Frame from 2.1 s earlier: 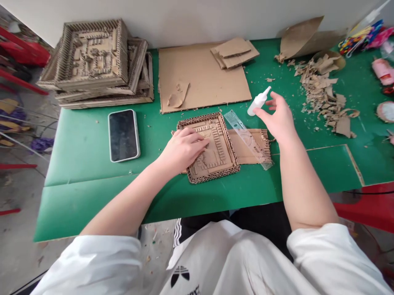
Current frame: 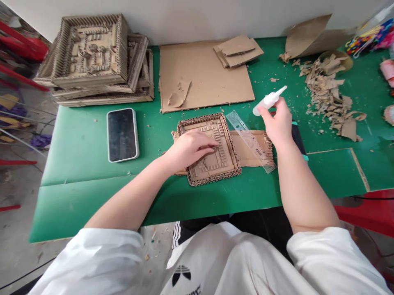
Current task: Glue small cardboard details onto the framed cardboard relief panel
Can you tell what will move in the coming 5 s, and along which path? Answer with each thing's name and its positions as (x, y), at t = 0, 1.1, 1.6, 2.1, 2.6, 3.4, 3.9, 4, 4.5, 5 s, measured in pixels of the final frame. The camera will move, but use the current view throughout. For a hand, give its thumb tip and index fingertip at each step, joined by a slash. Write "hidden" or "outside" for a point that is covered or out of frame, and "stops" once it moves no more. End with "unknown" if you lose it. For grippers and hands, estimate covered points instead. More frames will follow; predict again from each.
small white glue bottle: (268, 101) (266, 102) (276, 98) (260, 100) (242, 134) (231, 141) (227, 143) (227, 143) (227, 143) (252, 128)
small rolled cardboard detail: (215, 148) (213, 149) (209, 144) (210, 146) (211, 146) (208, 141) (210, 143) (210, 143) (210, 143) (212, 146)
left hand: (214, 149)/(218, 145) (214, 149)/(215, 146) (208, 145)/(210, 138) (209, 147)/(213, 142) (211, 148)/(213, 144) (209, 142)/(213, 139) (210, 145)/(213, 142) stops
right hand: (258, 108)/(264, 99) (256, 109)/(263, 100) (262, 105)/(270, 94) (257, 112)/(258, 96) (241, 134)/(239, 131) (220, 144)/(226, 142) (214, 147)/(225, 146) (213, 147)/(224, 145) (211, 151)/(225, 145) (254, 118)/(253, 126)

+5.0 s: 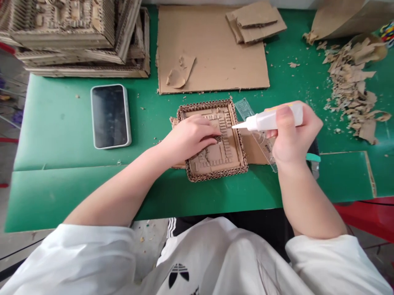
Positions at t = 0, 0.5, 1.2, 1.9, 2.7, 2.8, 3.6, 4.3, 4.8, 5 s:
small white glue bottle: (272, 120) (240, 133) (239, 135) (237, 136) (239, 136) (239, 135) (239, 134) (238, 133) (266, 125) (271, 124)
right hand: (279, 107)/(271, 118) (223, 141)/(236, 136) (221, 144)/(235, 137) (220, 144)/(234, 137) (222, 141)/(235, 136) (222, 140)/(235, 136) (223, 138)/(236, 136) (221, 142)/(236, 136) (260, 119)/(261, 122) (268, 116)/(267, 121)

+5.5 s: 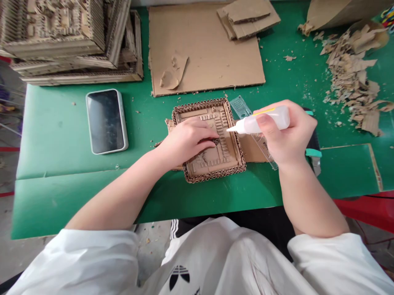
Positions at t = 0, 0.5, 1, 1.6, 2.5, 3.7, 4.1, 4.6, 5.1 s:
small white glue bottle: (262, 121) (256, 127) (260, 124) (259, 124) (262, 122) (328, 77) (283, 95) stops
left hand: (215, 143)/(219, 138) (213, 141)/(219, 135) (216, 143)/(218, 142) (214, 141)/(220, 141) (205, 140)/(223, 140) (220, 149)/(223, 146) (184, 132)/(186, 130) (193, 134)/(199, 133) (181, 128)/(181, 131)
right hand: (255, 115)/(256, 118) (247, 123)/(248, 123) (253, 120)/(253, 122) (253, 122)/(251, 121) (257, 119)/(254, 119) (310, 90)/(317, 79) (269, 106)/(283, 94) (283, 99)/(312, 77) (217, 144)/(208, 138)

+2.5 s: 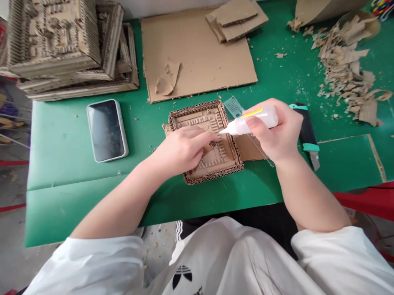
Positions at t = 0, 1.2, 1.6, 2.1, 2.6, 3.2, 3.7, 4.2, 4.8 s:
small white glue bottle: (251, 121) (314, 72) (275, 92) stops
small rolled cardboard detail: (213, 143) hidden (213, 142) (213, 142) (209, 141) (213, 135) (200, 143) (199, 143) (198, 147)
left hand: (200, 142)/(218, 140) (215, 149)/(219, 146) (180, 135)/(183, 133) (189, 136)/(195, 135) (176, 132)/(177, 135) (201, 171)/(209, 165) (193, 159)/(196, 156) stops
right hand: (245, 119)/(245, 119) (299, 86)/(306, 74) (263, 104)/(276, 91) (275, 96)/(302, 72) (213, 145)/(203, 140) (213, 137)/(208, 132) (202, 143)/(196, 138) (204, 141)/(191, 136) (201, 141)/(195, 144)

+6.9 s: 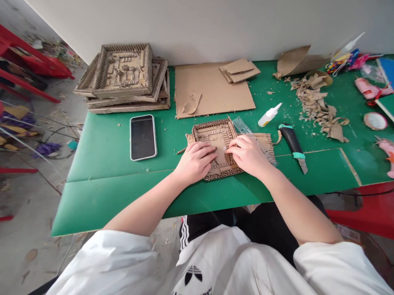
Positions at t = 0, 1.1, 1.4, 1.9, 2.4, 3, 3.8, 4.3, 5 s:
thin curled cardboard strip: (279, 138) (270, 148) (278, 140) (286, 130) (288, 140) (286, 135) (286, 129) (291, 130) (284, 131)
left hand: (210, 160)/(218, 156) (214, 144)/(219, 135) (278, 147)/(283, 144) (278, 132)/(282, 129) (286, 138)/(282, 136) (284, 133)/(280, 120) (287, 135)/(278, 131) (287, 143)/(279, 140) (283, 133)/(276, 133)
right hand: (234, 151)/(226, 154) (269, 145)/(268, 144) (284, 149)/(279, 146) (282, 135)/(288, 123) (272, 146)/(288, 122) (276, 144)/(291, 123) (291, 136)/(293, 120) (301, 130)/(300, 113) (286, 134)/(284, 118)

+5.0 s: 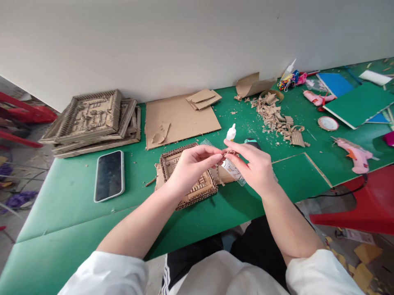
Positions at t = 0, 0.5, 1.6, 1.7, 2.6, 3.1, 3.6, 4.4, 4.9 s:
thin curled cardboard strip: (226, 153) (225, 156) (226, 158) (227, 158) (223, 156) (228, 163) (254, 142) hidden hidden
torn cardboard paper scrap: (161, 134) (161, 134) (161, 134) (161, 134) (161, 134) (161, 134) (163, 130) (218, 142) (221, 165)
left hand: (224, 155)/(222, 155) (225, 158)/(223, 157) (226, 164)/(224, 162) (226, 162)/(224, 161) (222, 163)/(220, 161) (225, 166)/(224, 163) (168, 136)/(165, 132) (204, 143)/(203, 150) (224, 169)/(226, 174)
right hand: (229, 155)/(220, 143) (225, 159)/(224, 157) (228, 161)/(228, 159) (228, 162)/(228, 159) (228, 158)/(224, 154) (222, 168)/(228, 163) (260, 133)/(260, 127) (244, 151)/(245, 121) (231, 156)/(218, 152)

